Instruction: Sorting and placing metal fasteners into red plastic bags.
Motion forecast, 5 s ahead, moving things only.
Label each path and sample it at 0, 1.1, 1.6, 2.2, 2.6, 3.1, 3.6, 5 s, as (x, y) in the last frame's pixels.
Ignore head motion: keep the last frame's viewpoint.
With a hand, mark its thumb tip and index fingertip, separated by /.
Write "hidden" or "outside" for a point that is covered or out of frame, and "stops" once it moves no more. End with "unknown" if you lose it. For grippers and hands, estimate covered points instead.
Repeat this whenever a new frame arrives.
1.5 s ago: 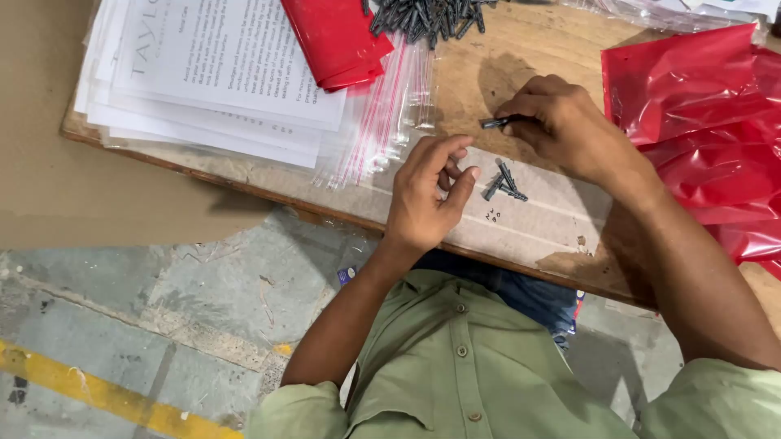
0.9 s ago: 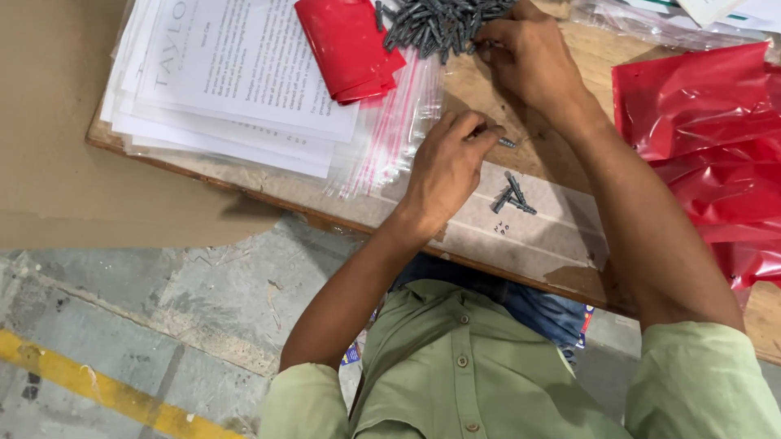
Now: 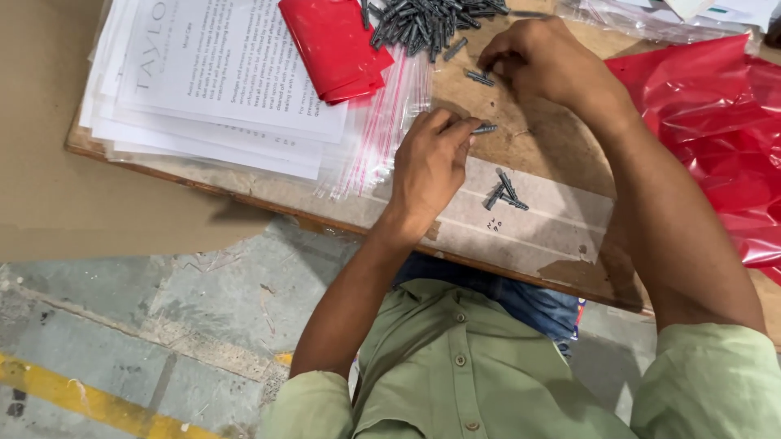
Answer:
handful of grey fasteners: (504, 191) (504, 191) (504, 191) (504, 191) (514, 195) (514, 194) (518, 192) (522, 192)
small bunch of grey fasteners: (484, 128) (492, 126) (544, 164) (543, 176) (552, 172) stops
left hand: (465, 139)/(479, 120) (461, 125)/(467, 99) (464, 128)/(471, 103) (488, 145)/(495, 130) (518, 224)/(531, 181) (513, 225)/(532, 165) (510, 200)/(532, 157) (513, 201)/(528, 163)
right hand: (499, 70)/(483, 56) (486, 146)/(479, 111) (552, 184)/(530, 151) (544, 207)/(531, 164) (549, 192)/(541, 160) (562, 208)/(557, 151) stops

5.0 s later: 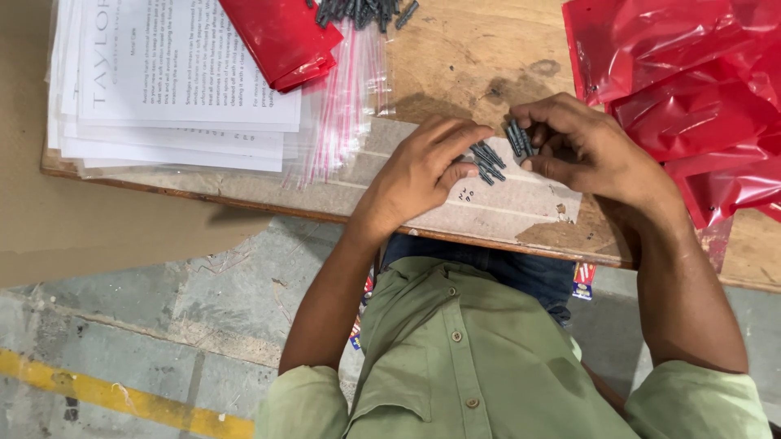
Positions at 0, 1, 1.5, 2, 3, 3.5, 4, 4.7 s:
handful of grey fasteners: (488, 161) (506, 162) stops
small bunch of grey fasteners: hidden hidden (419, 50) (414, 48) (435, 50) (416, 54) (426, 64) (482, 79)
left hand: (480, 172)/(489, 130) (451, 138)/(443, 107) (452, 139)/(446, 109) (452, 138)/(447, 108) (453, 136)/(446, 107) (452, 137)/(447, 109) (439, 125)/(433, 99) (423, 115)/(413, 91)
right hand: (531, 168)/(517, 113) (419, 47)/(408, 32) (448, 40)/(421, 24) (432, 28)/(413, 20) (464, 39)/(453, 24) (433, 51)/(415, 30) (446, 56)/(423, 43) (497, 92)/(469, 67)

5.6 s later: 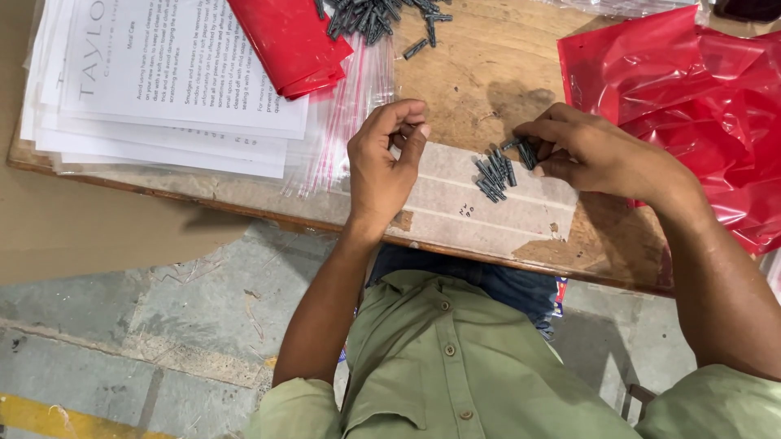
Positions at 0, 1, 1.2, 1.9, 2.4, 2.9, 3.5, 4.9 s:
handful of grey fasteners: (495, 173) (495, 173) (495, 173) (495, 173) (495, 173) (492, 174) hidden (544, 134)
small bunch of grey fasteners: (525, 150) (509, 162) (509, 162) (509, 162) (509, 162) hidden hidden hidden
left hand: (426, 126)/(420, 104) (426, 131)/(422, 108) (428, 134)/(424, 111) (430, 138)/(426, 115) (430, 135)/(426, 109) (428, 131)/(426, 109) (432, 132)/(430, 109) (535, 130)/(529, 117)
right hand: (540, 174)/(516, 130) (499, 109)/(484, 78) (456, 51)/(440, 20) (442, 64)/(437, 25) (485, 96)/(471, 80) (479, 208)/(488, 127) (471, 160)/(468, 148) (566, 105)/(553, 99)

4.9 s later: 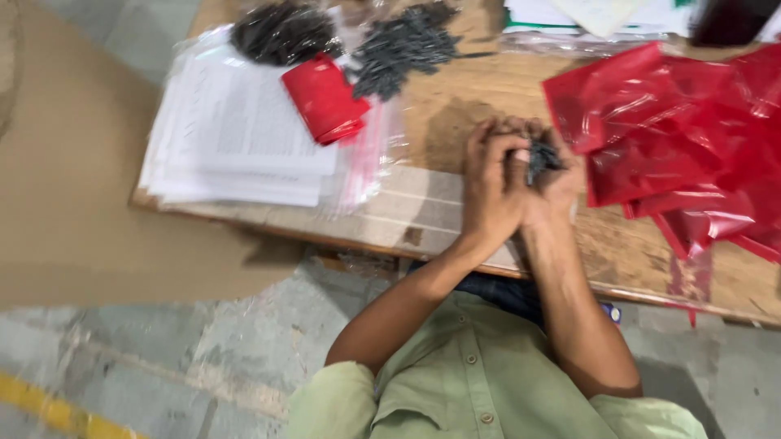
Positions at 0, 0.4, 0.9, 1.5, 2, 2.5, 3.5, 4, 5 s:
handful of grey fasteners: (542, 160) (527, 167) (517, 170) (551, 174) (550, 172) (551, 173) (563, 205) (534, 189) (535, 174)
red plastic bag: hidden (313, 83) (286, 84) (456, 162) (463, 159) (465, 112) (489, 142) (482, 148) (491, 146)
left hand: (518, 150)/(512, 141) (359, 103)/(331, 89) (286, 94)/(288, 100) (452, 163)/(444, 127) (453, 144)/(427, 117) (472, 154)/(491, 127) (497, 185)/(507, 154) (519, 201)/(540, 162) (528, 179)/(523, 154)
right hand: (556, 132)/(541, 128) (545, 134)/(535, 138) (533, 136)/(525, 142) (556, 138)/(552, 156) (558, 137)/(551, 155) (557, 137)/(552, 157) (572, 177)/(539, 159) (545, 162)/(532, 160) (543, 150)/(525, 142)

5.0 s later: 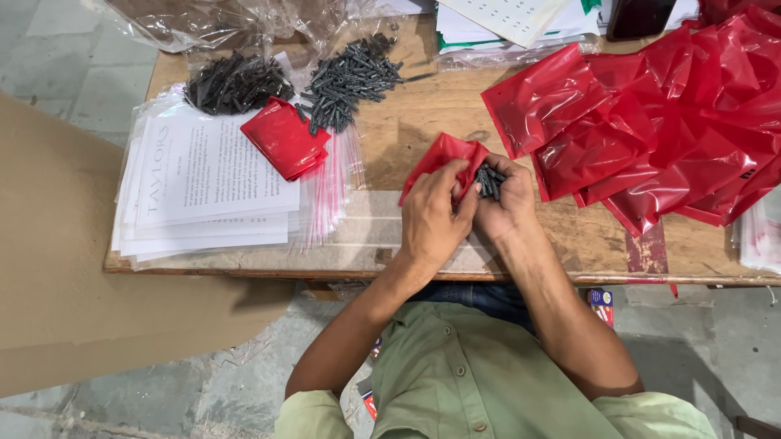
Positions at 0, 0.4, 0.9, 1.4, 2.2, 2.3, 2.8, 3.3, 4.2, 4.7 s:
handful of grey fasteners: (489, 180) (478, 174) (460, 153) hidden hidden hidden hidden hidden hidden hidden
red plastic bag: (442, 162) (424, 163) (434, 152) (447, 157) (477, 165) (492, 153) (533, 162) hidden hidden hidden
red plastic bag: hidden hidden hidden hidden hidden hidden hidden (278, 147) (261, 156) (260, 124)
left hand: (476, 187)/(466, 165) (466, 171)/(459, 172) (446, 159)/(444, 171) (431, 151)/(433, 158) (487, 186)/(457, 136) (494, 184)/(464, 132) (525, 223)/(525, 166) (310, 179)/(289, 157) (234, 161)/(232, 154) (302, 166)/(269, 145)
right hand: (493, 157)/(476, 153) (477, 143)/(461, 143) (461, 135)/(456, 134) (474, 150)/(450, 136) (496, 165)/(480, 148) (516, 137)/(499, 127) (546, 164)/(528, 132) (468, 187)/(467, 178) (468, 196)/(463, 183) (480, 182)/(470, 162)

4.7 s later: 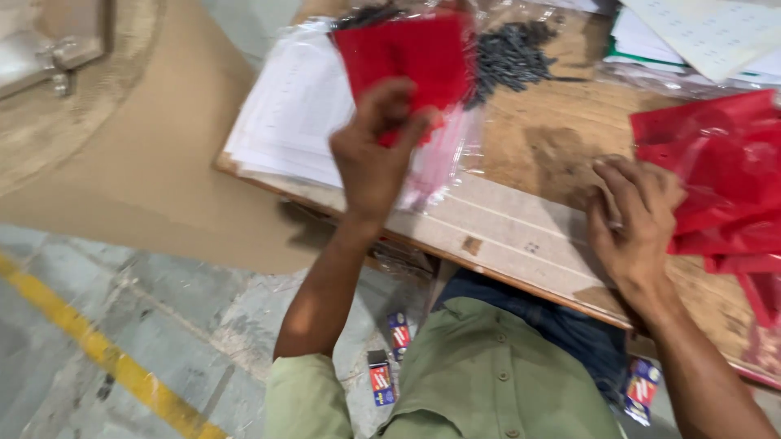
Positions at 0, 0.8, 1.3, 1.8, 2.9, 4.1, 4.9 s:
red plastic bag: (405, 61) (520, 193) (536, 191) (567, 216) (570, 228) stops
few grey fasteners: hidden hidden hidden hidden (528, 135) (531, 129) (564, 162)
left hand: (432, 118)/(409, 86) (522, 202)/(522, 193) (527, 209)/(522, 192) (528, 222)/(526, 206) (497, 183)/(497, 158) (492, 173)/(490, 156) (490, 173)/(489, 157)
right hand: (598, 196)/(600, 172) (541, 242)/(544, 217) (557, 246)/(564, 234) (616, 220)/(598, 183) (540, 162)/(533, 145) (542, 150)/(531, 109) (587, 150)/(563, 131)

